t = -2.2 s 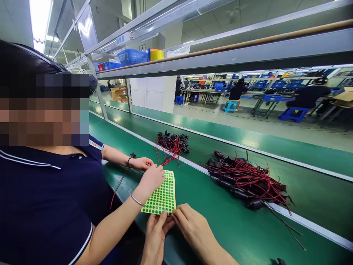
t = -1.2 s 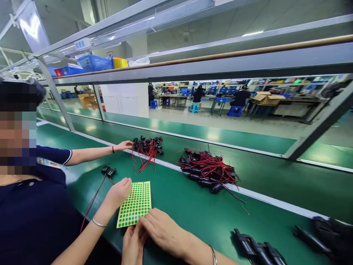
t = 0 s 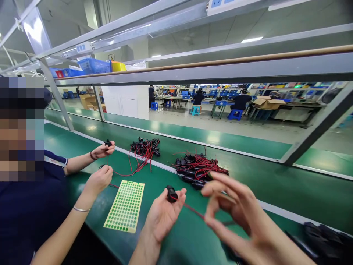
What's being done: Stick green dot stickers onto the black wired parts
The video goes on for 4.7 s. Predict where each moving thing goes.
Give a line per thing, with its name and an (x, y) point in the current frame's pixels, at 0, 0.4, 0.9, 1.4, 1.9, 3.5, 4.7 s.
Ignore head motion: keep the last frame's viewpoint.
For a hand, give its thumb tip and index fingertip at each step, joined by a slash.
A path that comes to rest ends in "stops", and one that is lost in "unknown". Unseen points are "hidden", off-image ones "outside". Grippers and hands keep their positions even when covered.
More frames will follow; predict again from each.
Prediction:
black wired pump: (172, 194) (168, 207) (187, 233) (186, 242) (192, 250) (194, 257) (193, 261)
green dot sticker: hidden (210, 224) (208, 229) (203, 246) (205, 258) hidden (199, 262)
green dot sticker: hidden hidden (205, 195) (197, 206) (197, 216) hidden hidden
left hand: (166, 187)/(178, 187) (177, 211)/(177, 203) (194, 243)/(188, 224) (196, 247)/(184, 236) (202, 262)/(193, 240) outside/(195, 245) outside/(193, 257)
right hand: (205, 210)/(207, 174) (214, 219)/(212, 196) (210, 217)/(203, 197) (202, 231)/(197, 211) (206, 246)/(198, 220) (212, 261)/(200, 237) unknown

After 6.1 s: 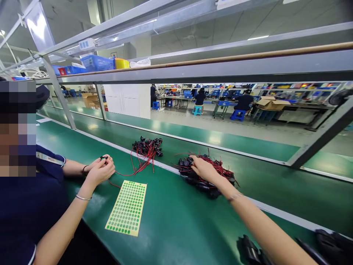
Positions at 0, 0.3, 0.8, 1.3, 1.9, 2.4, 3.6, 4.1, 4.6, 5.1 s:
black wired pump: hidden hidden (174, 209) (177, 231) (178, 230) (191, 245) (202, 255) (200, 261) (197, 255) (193, 253)
green dot sticker: hidden hidden hidden (206, 226) (196, 229) (212, 243) hidden hidden (200, 255) (191, 246)
left hand: (103, 153)/(112, 163) (107, 151)/(113, 161) (170, 196)/(179, 200) (194, 233)/(184, 228) (195, 226)/(182, 227) (201, 246)/(196, 242) (198, 260)/(205, 247) (198, 260)/(201, 245) outside/(202, 252) outside/(201, 257)
right hand: (190, 167)/(189, 162) (180, 155)/(181, 152) (190, 212)/(186, 195) (204, 221)/(207, 233) (203, 225)/(205, 236) (210, 236)/(218, 253) (212, 256)/outside (204, 260)/(210, 253) outside outside/(192, 252)

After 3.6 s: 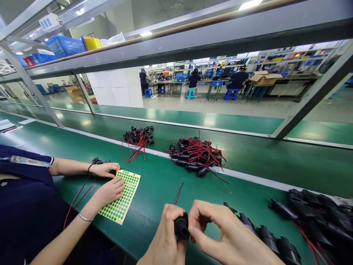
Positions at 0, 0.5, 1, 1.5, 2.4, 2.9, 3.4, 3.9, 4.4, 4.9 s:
sheet of green dot stickers: (121, 197) (121, 197) (121, 197) (121, 197) (121, 197) (122, 207) (123, 226) (123, 223) (125, 219) (131, 207)
black wired pump: (181, 227) (180, 232) (174, 228) (166, 228) (220, 218) (220, 212) stops
green dot sticker: hidden hidden (180, 227) (171, 221) hidden hidden hidden hidden hidden hidden
left hand: (182, 230)/(187, 219) (182, 230)/(183, 218) (187, 240)/(185, 224) (179, 243)/(182, 228) unknown
right hand: (192, 226)/(195, 236) (185, 230)/(189, 224) (190, 235)/(182, 235) (188, 246)/(171, 227) (203, 199)/(204, 193) (127, 243)/(127, 230) (142, 240)/(142, 243) (151, 235)/(149, 239) (141, 234)/(139, 233) (128, 237)/(130, 234)

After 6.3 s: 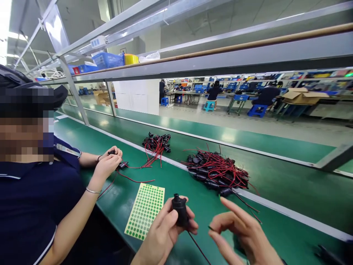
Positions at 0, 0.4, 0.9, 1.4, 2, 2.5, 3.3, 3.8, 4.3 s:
black wired pump: (180, 211) (196, 246) (197, 252) (199, 257) (201, 262) (198, 264) outside outside outside
green dot sticker: hidden (216, 235) (214, 232) (213, 229) outside outside outside outside outside
green dot sticker: hidden (211, 196) (214, 202) (218, 203) hidden hidden hidden hidden hidden
left hand: (179, 212)/(188, 203) outside/(200, 231) outside/(200, 230) unknown

